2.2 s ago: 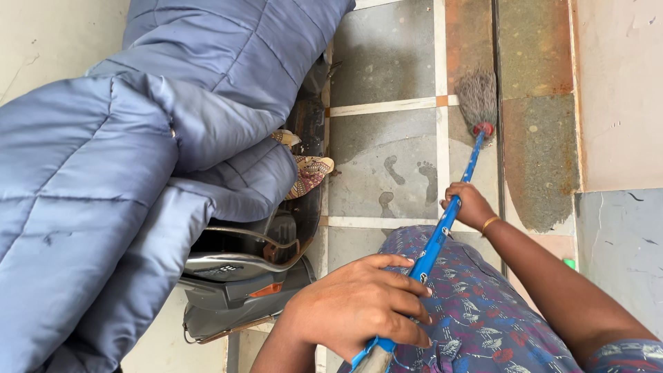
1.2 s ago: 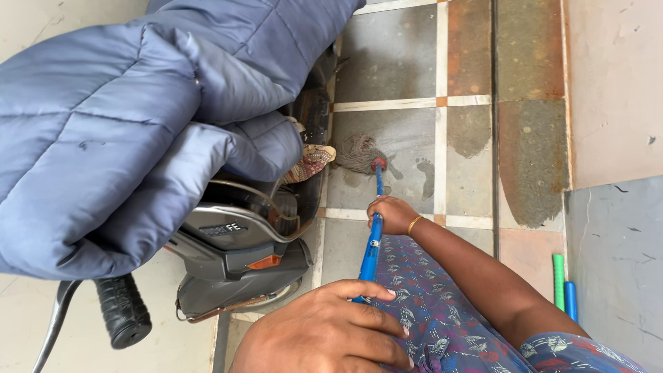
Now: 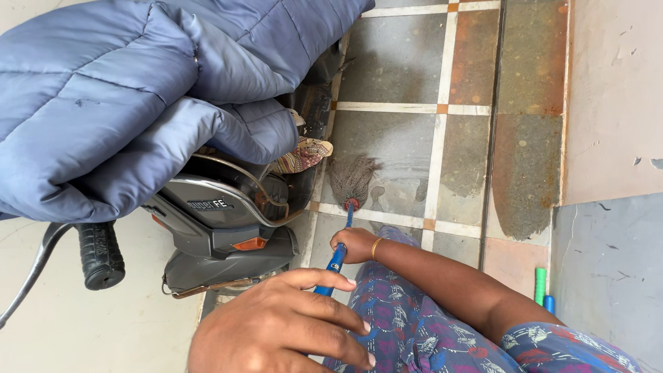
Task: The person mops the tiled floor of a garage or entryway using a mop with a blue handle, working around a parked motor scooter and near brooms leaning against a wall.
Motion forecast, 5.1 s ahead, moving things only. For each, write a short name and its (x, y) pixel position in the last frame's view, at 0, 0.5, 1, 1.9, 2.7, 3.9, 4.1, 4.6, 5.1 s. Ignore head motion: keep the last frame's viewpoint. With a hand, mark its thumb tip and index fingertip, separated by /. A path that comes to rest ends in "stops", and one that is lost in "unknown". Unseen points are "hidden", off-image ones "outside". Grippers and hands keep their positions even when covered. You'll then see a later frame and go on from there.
string mop with blue handle: (339, 254) (421, 255) (345, 269) (354, 295) (293, 293) (372, 251) (399, 261) (342, 269) (341, 280)
right hand: (337, 258)/(342, 254) (411, 249)/(419, 251) (350, 252)/(360, 255) (354, 288)/(362, 288) (300, 280)/(309, 277) (380, 237)/(384, 239) (408, 247)/(415, 248) (351, 252)/(358, 251) (348, 276)/(350, 274)

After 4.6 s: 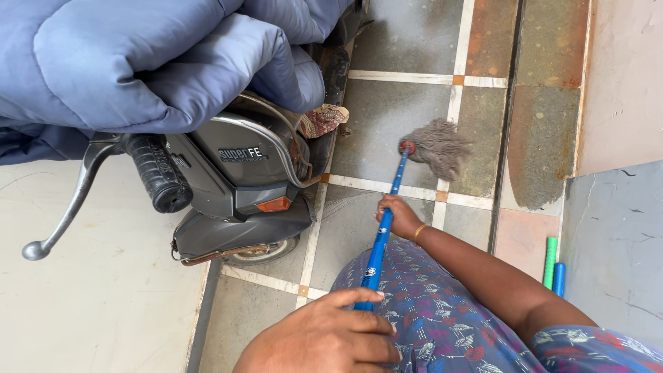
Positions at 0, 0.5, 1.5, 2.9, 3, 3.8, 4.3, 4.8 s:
string mop with blue handle: (384, 224) (385, 235) (549, 152) (545, 150) (536, 168) (398, 207) (318, 258) (352, 269)
left hand: outside/(385, 372) (349, 352)/(355, 347) (539, 282)/(572, 280) (542, 220)/(586, 231) (540, 229)/(582, 245) (358, 363)/(379, 357) outside outside
right hand: (377, 216)/(385, 215) (378, 238)/(380, 236) (504, 155)/(512, 152) (492, 144)/(502, 155) (483, 163)/(492, 174) (386, 195)/(397, 195) (325, 242)/(332, 241) (354, 241)/(362, 243)

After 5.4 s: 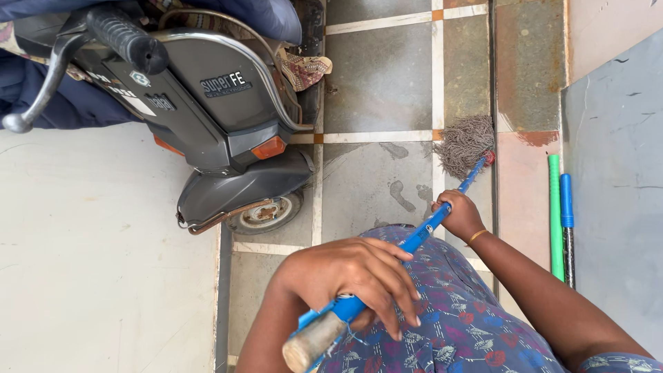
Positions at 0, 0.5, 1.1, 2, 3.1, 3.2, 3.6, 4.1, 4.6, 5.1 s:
string mop with blue handle: (440, 213) (381, 227) (276, 278) (355, 254) (433, 179) (432, 182) (431, 236) (490, 176) (507, 213) (506, 207)
left hand: (352, 325)/(381, 328) (307, 364)/(293, 351) outside outside (396, 282)/(371, 273) (392, 288)/(362, 277) (312, 327)/(287, 318) (448, 286)/(413, 271) (483, 241)/(439, 219) (472, 280)/(430, 257)
right hand: (432, 205)/(441, 209) (388, 210)/(396, 215) (289, 262)/(295, 259) (370, 232)/(376, 233) (423, 175)/(430, 176) (422, 179)/(428, 180) (418, 230)/(425, 231) (456, 164)/(464, 170) (469, 205)/(475, 214) (479, 185)/(486, 203)

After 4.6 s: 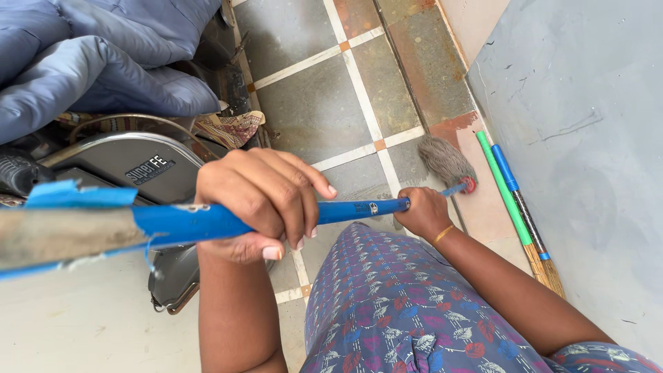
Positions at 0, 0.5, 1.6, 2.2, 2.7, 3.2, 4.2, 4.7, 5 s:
string mop with blue handle: (394, 206) (396, 201) (355, 202) (324, 290) (241, 372) (331, 351) outside (378, 365) outside
left hand: (273, 253)/(261, 244) (312, 282)/(289, 272) (284, 247)/(272, 245) outside outside outside outside outside outside
right hand: (395, 204)/(403, 210) (396, 184)/(409, 197) (362, 203)/(367, 202) (333, 265)/(346, 270) (258, 340)/(271, 334) (341, 312)/(351, 313) outside (391, 330)/(391, 328) (382, 344)/(391, 344)

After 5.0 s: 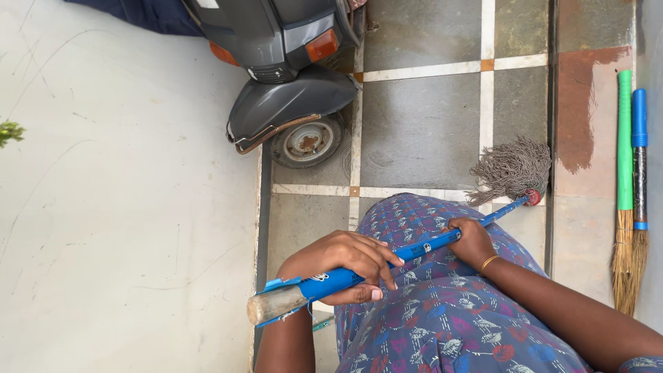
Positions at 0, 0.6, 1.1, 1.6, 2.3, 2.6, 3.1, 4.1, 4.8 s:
string mop with blue handle: (449, 237) (271, 284) (279, 268) (404, 243) (271, 288) (267, 298) (358, 199) (554, 187) (590, 188)
left hand: (381, 300)/(366, 296) outside outside (333, 325)/(326, 322) outside outside (336, 305)/(330, 304) (471, 335)/(444, 330) (574, 272)/(553, 255)
right hand: (442, 232)/(452, 235) (277, 279)/(288, 274) (287, 266)/(299, 263) (412, 231)/(422, 234) (282, 284)/(290, 277) (284, 294)/(286, 288) (360, 197)/(364, 194) (509, 171)/(521, 184) (537, 182)/(546, 190)

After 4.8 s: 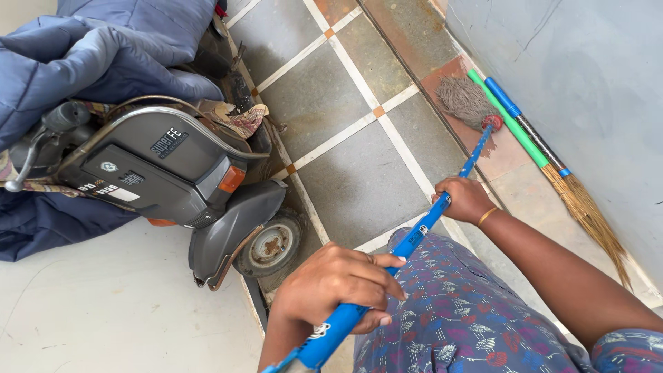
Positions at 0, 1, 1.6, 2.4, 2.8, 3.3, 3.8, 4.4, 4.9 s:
string mop with blue handle: (439, 206) (407, 235) (386, 209) (342, 209) (315, 204) (368, 231) (374, 247) (368, 245) (449, 253)
left hand: (390, 316)/(374, 309) (303, 347)/(293, 346) (341, 316)/(327, 314) (320, 295)/(316, 298) (254, 282)/(246, 275) (261, 259)/(258, 250) (275, 253)/(272, 250) (270, 371)/(264, 360) (378, 343)/(366, 344)
right hand: (435, 200)/(446, 202) (404, 219)/(421, 229) (385, 192)/(399, 199) (346, 201)/(357, 203) (326, 201)/(340, 202) (380, 232)/(388, 237) (393, 253)/(396, 252) (365, 240)/(382, 246) (455, 243)/(471, 246)

